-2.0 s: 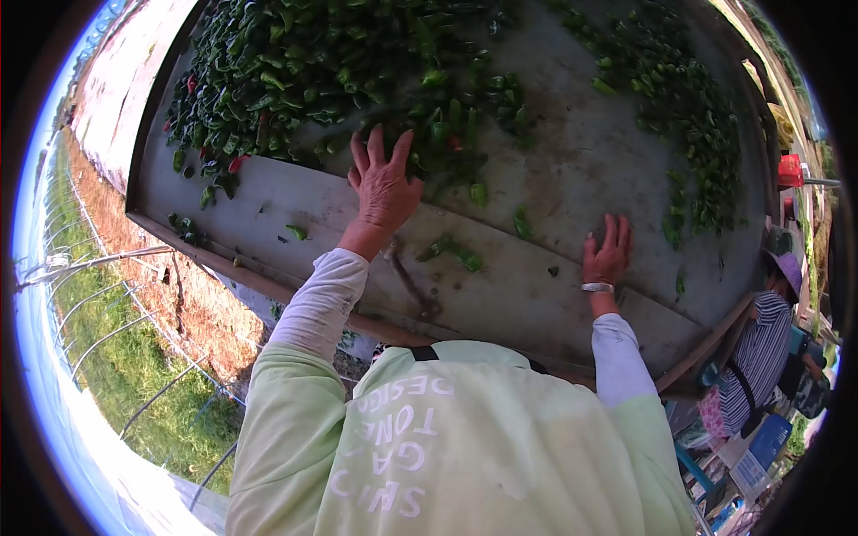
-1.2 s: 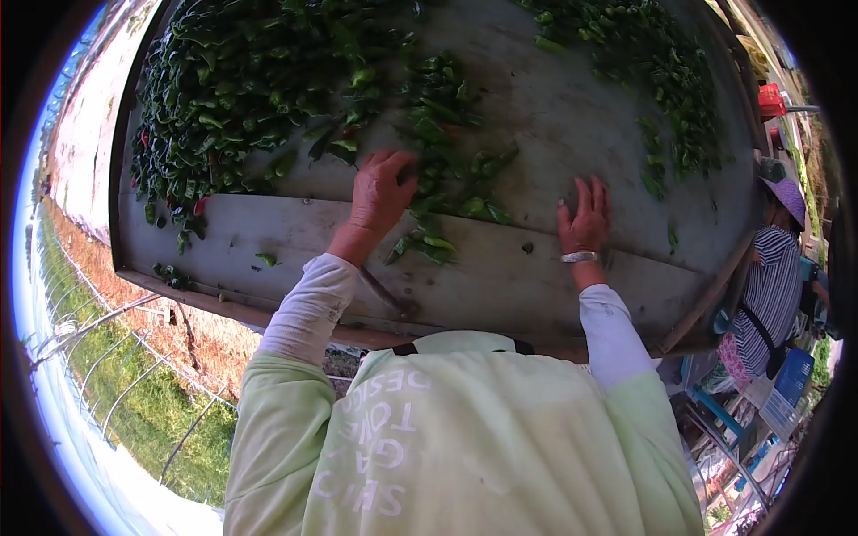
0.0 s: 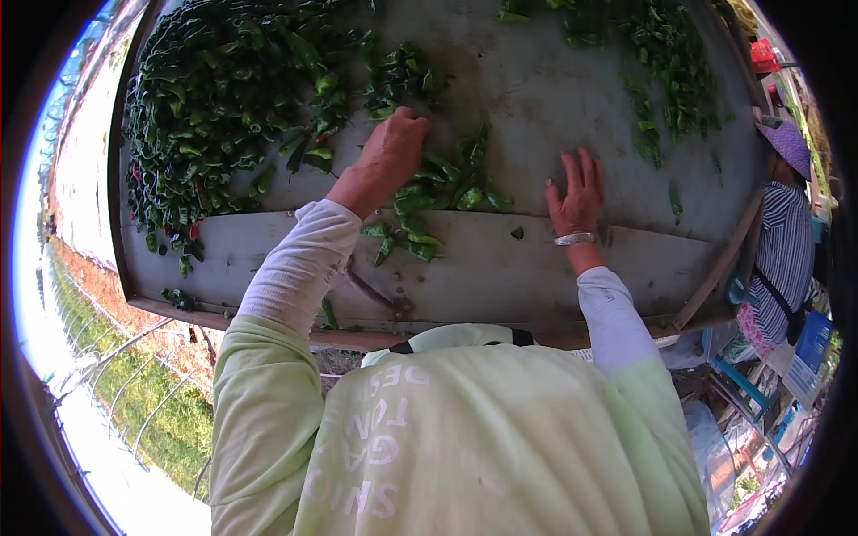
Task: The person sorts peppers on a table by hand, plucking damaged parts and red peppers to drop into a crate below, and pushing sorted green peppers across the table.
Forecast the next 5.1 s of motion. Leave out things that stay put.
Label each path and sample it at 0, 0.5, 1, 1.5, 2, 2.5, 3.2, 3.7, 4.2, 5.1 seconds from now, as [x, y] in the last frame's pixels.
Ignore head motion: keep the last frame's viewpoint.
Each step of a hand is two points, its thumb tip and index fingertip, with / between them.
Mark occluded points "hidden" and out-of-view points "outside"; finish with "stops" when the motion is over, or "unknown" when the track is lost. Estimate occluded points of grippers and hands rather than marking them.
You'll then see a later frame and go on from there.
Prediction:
orange-red damaged pepper: [411, 137] [403, 148] [379, 183] [386, 207] [393, 203] [457, 238] [467, 242] [491, 238] [521, 248] [521, 250]
left hand: [409, 148]/[424, 131] [382, 147]/[398, 131] [360, 169]/[400, 155] [363, 207]/[386, 181] [379, 192]/[382, 178] [399, 202]/[394, 173] [437, 215]/[435, 190] [420, 162]/[401, 119] [306, 141]/[306, 130] [363, 116]/[363, 106]
right hand: [550, 183]/[564, 156] [552, 184]/[563, 156] [553, 183]/[563, 156] [551, 184]/[562, 157] [536, 181]/[540, 158] [482, 201]/[450, 205] [480, 209]/[459, 202] [500, 213]/[484, 211] [531, 222]/[518, 218] [525, 222]/[511, 217]

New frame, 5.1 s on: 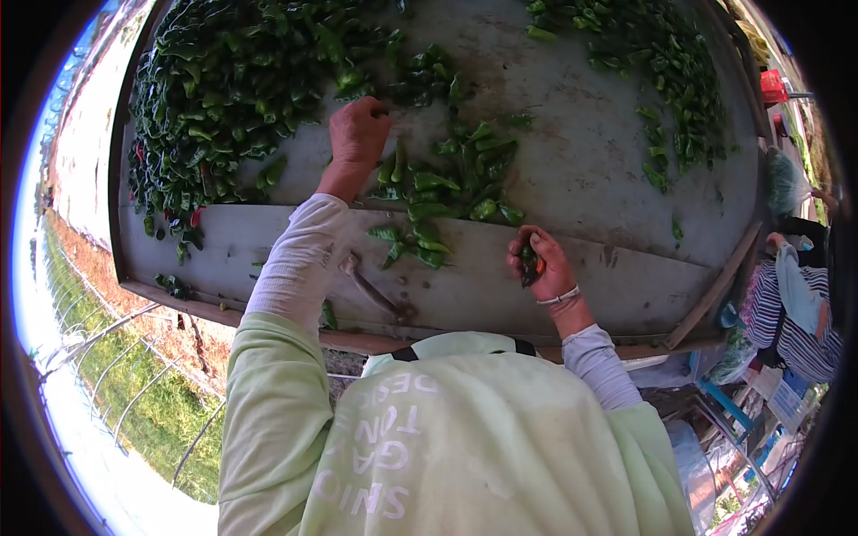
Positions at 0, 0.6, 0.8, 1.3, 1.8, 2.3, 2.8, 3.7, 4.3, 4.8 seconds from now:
left hand: [383, 116]/[384, 106] [357, 124]/[359, 117] [360, 161]/[363, 152] [418, 126]/[426, 116] [434, 137]/[441, 125] [428, 140]/[437, 128] [305, 185]/[306, 174] [464, 235]/[456, 179] [381, 162]/[385, 145] [261, 213]/[260, 203]
right hand: [537, 237]/[523, 231] [534, 240]/[520, 233] [533, 240]/[518, 233] [532, 240]/[518, 233] [532, 242]/[518, 234] [531, 244]/[519, 236] [530, 243]/[519, 235] [529, 237]/[526, 229] [530, 236]/[526, 231] [514, 234]/[513, 222]

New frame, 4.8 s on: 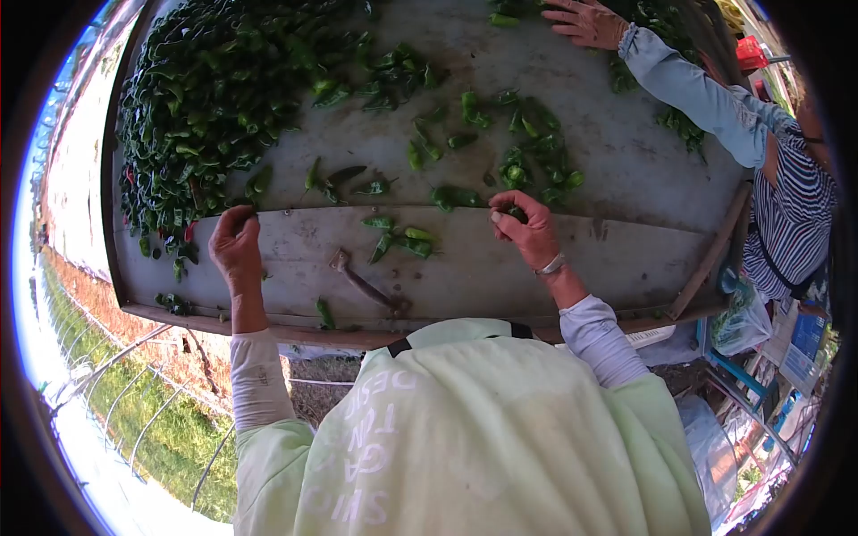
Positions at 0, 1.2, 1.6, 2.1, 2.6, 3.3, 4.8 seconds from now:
slender green pepper: hidden hidden hidden [471, 174] [519, 200] [530, 201] [499, 248]
left hand: [250, 219]/[248, 209] [243, 223]/[232, 208] [305, 196]/[297, 177] [424, 165]/[415, 135] [379, 54]/[340, 24] [373, 82]/[376, 63] [332, 82]/[325, 68]
right hand: [496, 214]/[494, 202] [669, 338]/[670, 338] [626, 235]/[634, 218] [491, 170]/[467, 165] [537, 186]/[529, 183] [538, 187]/[531, 190] [497, 230]/[487, 232]

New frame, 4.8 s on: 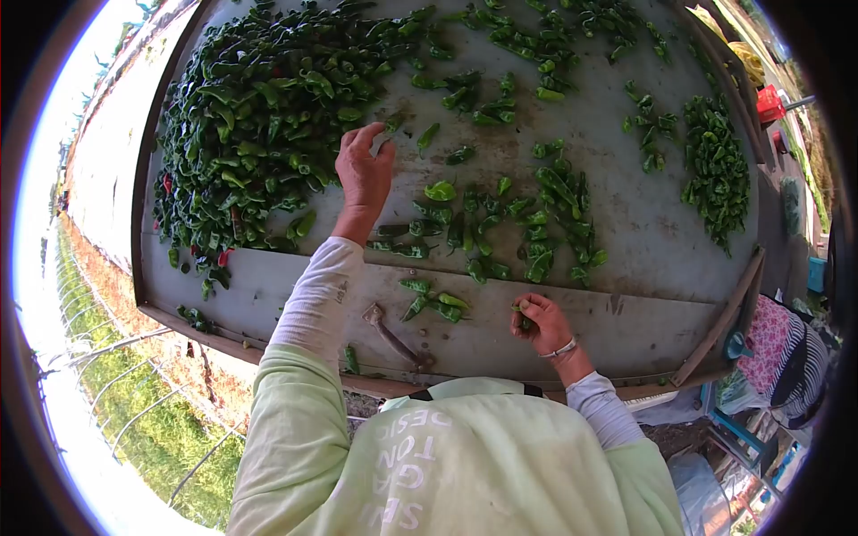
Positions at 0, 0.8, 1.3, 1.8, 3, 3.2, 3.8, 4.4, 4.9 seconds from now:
stubby green pepper: hidden [415, 218] [473, 301] [473, 309] hidden hidden hidden hidden hidden
bunch of green peppers: [509, 221] [509, 221] [509, 221] [509, 221] [509, 221] [513, 221] [547, 167] [538, 135] [538, 135]
left hand: [387, 144]/[382, 129] [397, 221]/[412, 210] [465, 315]/[464, 290] [458, 318]/[460, 297] [434, 282]/[402, 215] [478, 253]/[469, 187] [528, 182]/[536, 157] [450, 237]/[451, 211] [329, 248]/[316, 231]
right hand: [525, 304]/[515, 304] [505, 299]/[494, 286] [487, 301]/[476, 288] [471, 319]/[475, 299] [552, 294]/[589, 250] [535, 273]/[561, 227] [601, 202]/[602, 192] [563, 250]/[562, 239] [569, 250]/[569, 243]

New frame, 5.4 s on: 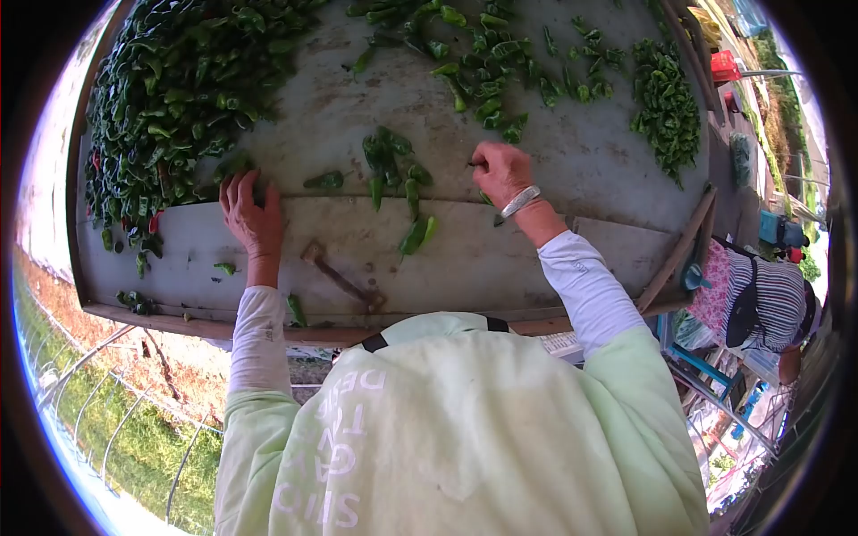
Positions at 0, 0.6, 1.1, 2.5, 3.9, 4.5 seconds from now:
left hand: [268, 186]/[256, 172] [265, 190]/[250, 177] [372, 275]/[378, 258] [181, 139]/[137, 172] [272, 53]/[248, 48] [322, 84]/[296, 59]
right hand: [480, 168]/[476, 158] [506, 226]/[501, 218] [396, 279]/[379, 267] [508, 226]/[507, 198] [574, 92]/[578, 69] [557, 126]/[563, 106]

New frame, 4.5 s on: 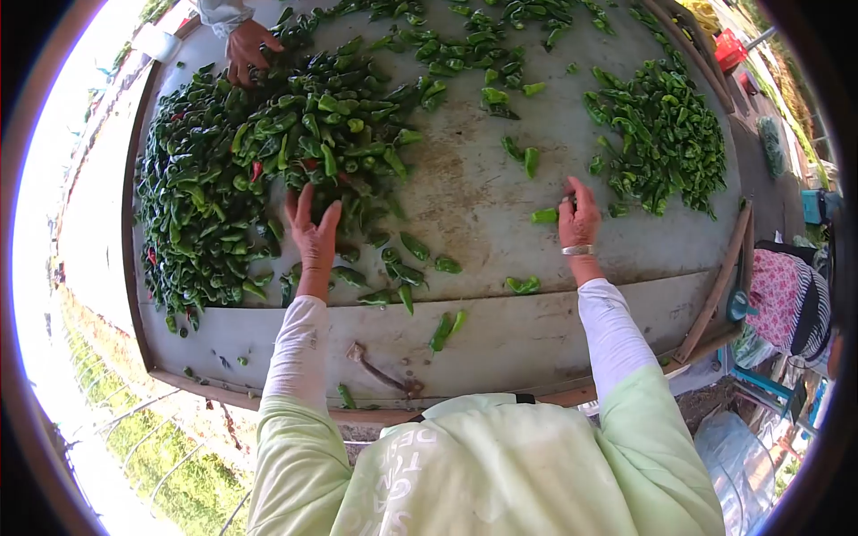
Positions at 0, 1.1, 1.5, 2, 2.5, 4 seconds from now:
handful of red and green peppers: hidden [350, 233] [342, 191] [376, 170] [343, 212] [318, 298]
left hand: [337, 206]/[310, 184] [338, 218]/[349, 210] [353, 195]/[341, 188] [393, 179]/[388, 174] [336, 199]/[344, 200] [304, 283]/[307, 261]

